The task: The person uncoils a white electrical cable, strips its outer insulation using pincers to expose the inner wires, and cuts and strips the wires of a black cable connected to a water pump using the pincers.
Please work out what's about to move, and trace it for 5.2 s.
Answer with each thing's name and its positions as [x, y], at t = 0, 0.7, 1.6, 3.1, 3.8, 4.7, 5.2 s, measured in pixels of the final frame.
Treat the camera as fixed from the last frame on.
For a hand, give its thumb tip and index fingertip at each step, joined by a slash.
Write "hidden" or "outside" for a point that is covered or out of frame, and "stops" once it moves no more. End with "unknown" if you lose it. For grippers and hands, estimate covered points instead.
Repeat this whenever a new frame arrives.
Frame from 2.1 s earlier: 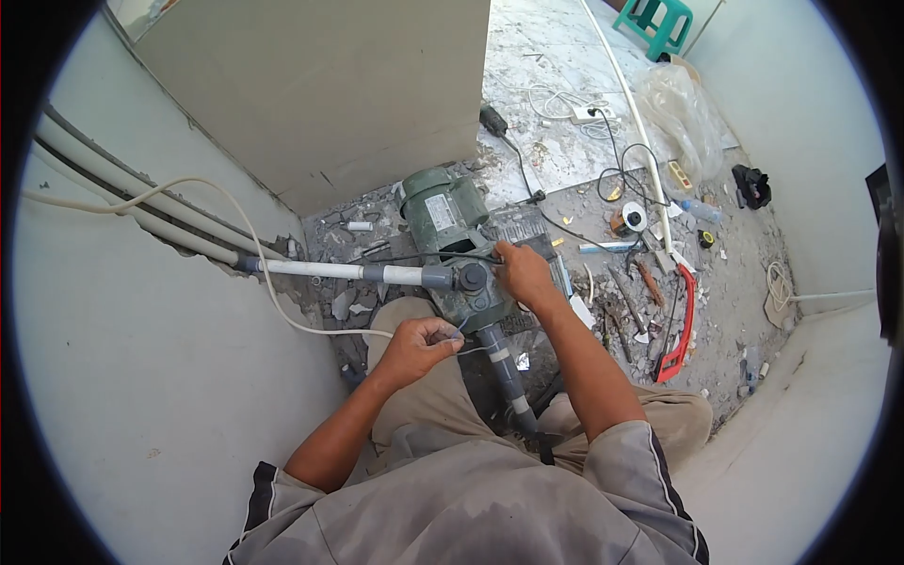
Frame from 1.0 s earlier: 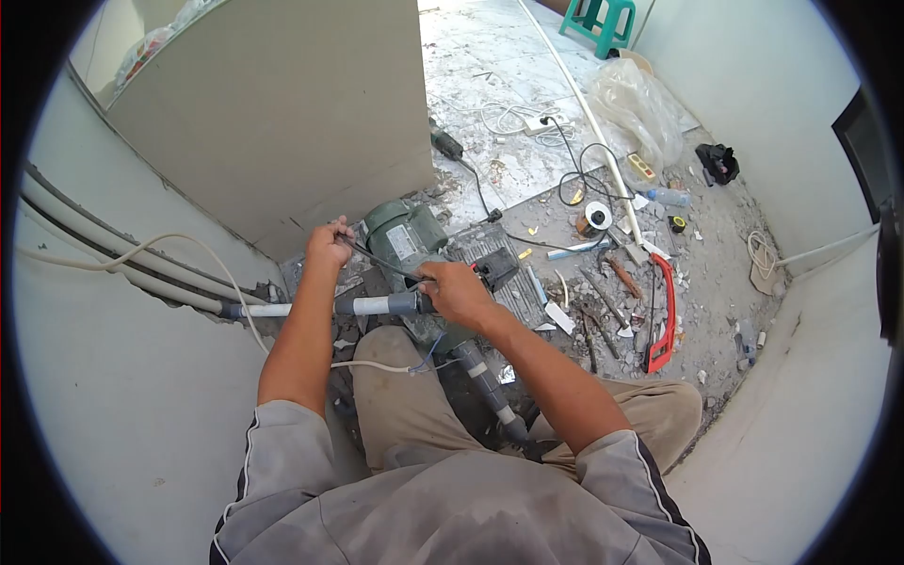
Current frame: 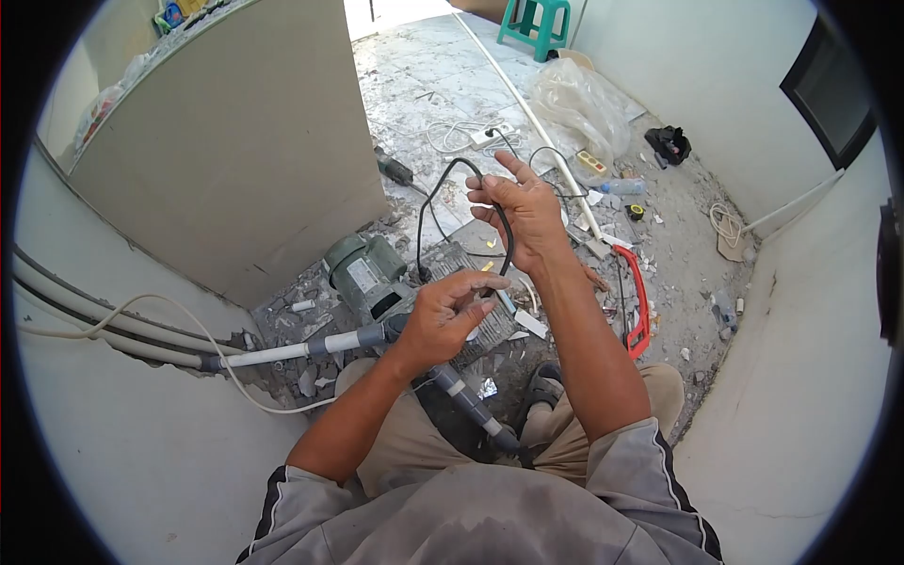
black pump power cable: [480, 177] [505, 265] [437, 218] [217, 158] [316, 199] [308, 208] [305, 222]
rusty pincers with green grips: [566, 328] [566, 328] [566, 328] [549, 319] [506, 268] [537, 264] [538, 264]
left hand: [492, 303]/[502, 284] [508, 267]/[507, 256] [438, 210]/[451, 214] [210, 121]/[239, 115] [314, 182]/[329, 179] [331, 160]/[315, 149] [315, 222]/[309, 205]
right hand: [490, 171]/[494, 159] [506, 295]/[511, 298] [574, 278]/[578, 283] [542, 300]/[542, 300] [509, 270]/[498, 280] [529, 268]/[515, 282] [532, 266]/[520, 281]

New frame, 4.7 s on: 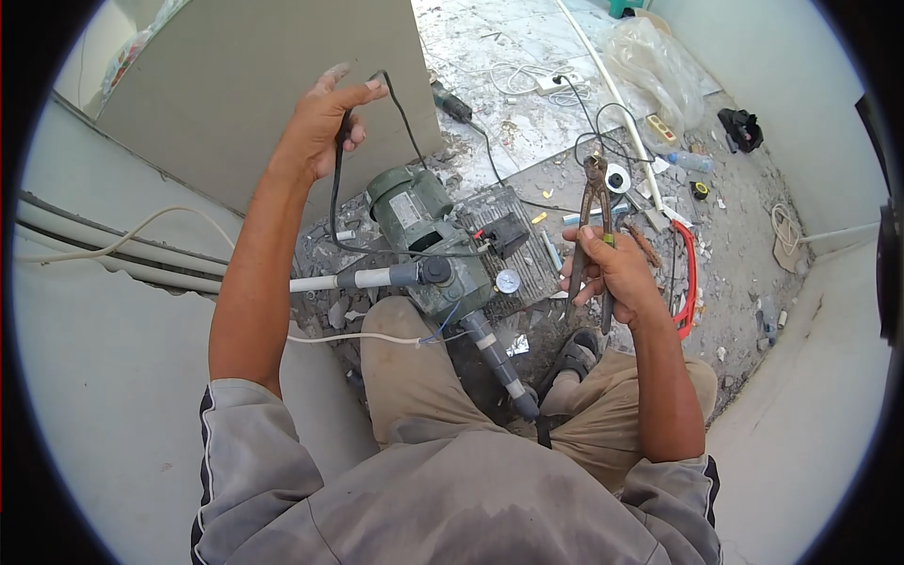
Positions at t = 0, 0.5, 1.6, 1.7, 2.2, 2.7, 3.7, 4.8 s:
black pump power cable: [343, 134] [342, 150] [330, 213] [328, 208] [314, 218] [334, 230] [335, 228] [347, 173]
rusty pincers with green grips: [595, 226] [590, 221] [618, 227] [630, 222] [638, 217] [614, 225] [631, 211] [499, 242]
left hand: [370, 84]/[356, 74] [352, 150]/[349, 133] [348, 207]/[348, 211] [344, 201]/[346, 207] [319, 209]/[329, 213] [354, 226]/[357, 228] [361, 231]/[361, 233] [372, 192]/[365, 165]
right hand: [584, 228]/[567, 241] [588, 227]/[572, 240] [578, 243]/[579, 249] [582, 241]/[579, 242] [594, 236]/[594, 235] [592, 239]/[591, 234] [601, 232]/[605, 220] [544, 273]/[544, 252]

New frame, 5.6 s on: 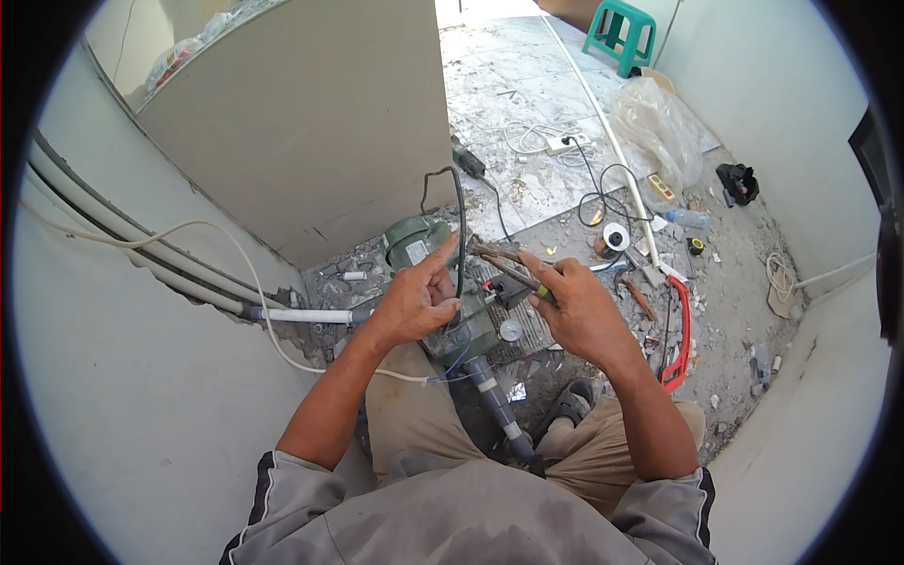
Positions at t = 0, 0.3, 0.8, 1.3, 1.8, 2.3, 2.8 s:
black pump power cable: [462, 212] [468, 215] [488, 216] [495, 228] [489, 240] [525, 232] [534, 250]
rusty pincers with green grips: [525, 277] [526, 279] [535, 285] [542, 295] [537, 300] [539, 306] [540, 309]
left hand: [454, 306]/[452, 233] [454, 308]/[459, 236] [460, 310]/[472, 257] [482, 298]/[477, 291] [475, 290]/[474, 291] stops
right hand: [534, 302]/[526, 256] [535, 303]/[526, 258] [554, 306]/[561, 291] [563, 316]/[567, 305] [555, 316]/[550, 300] [555, 323]/[549, 296] [563, 323]/[565, 313]

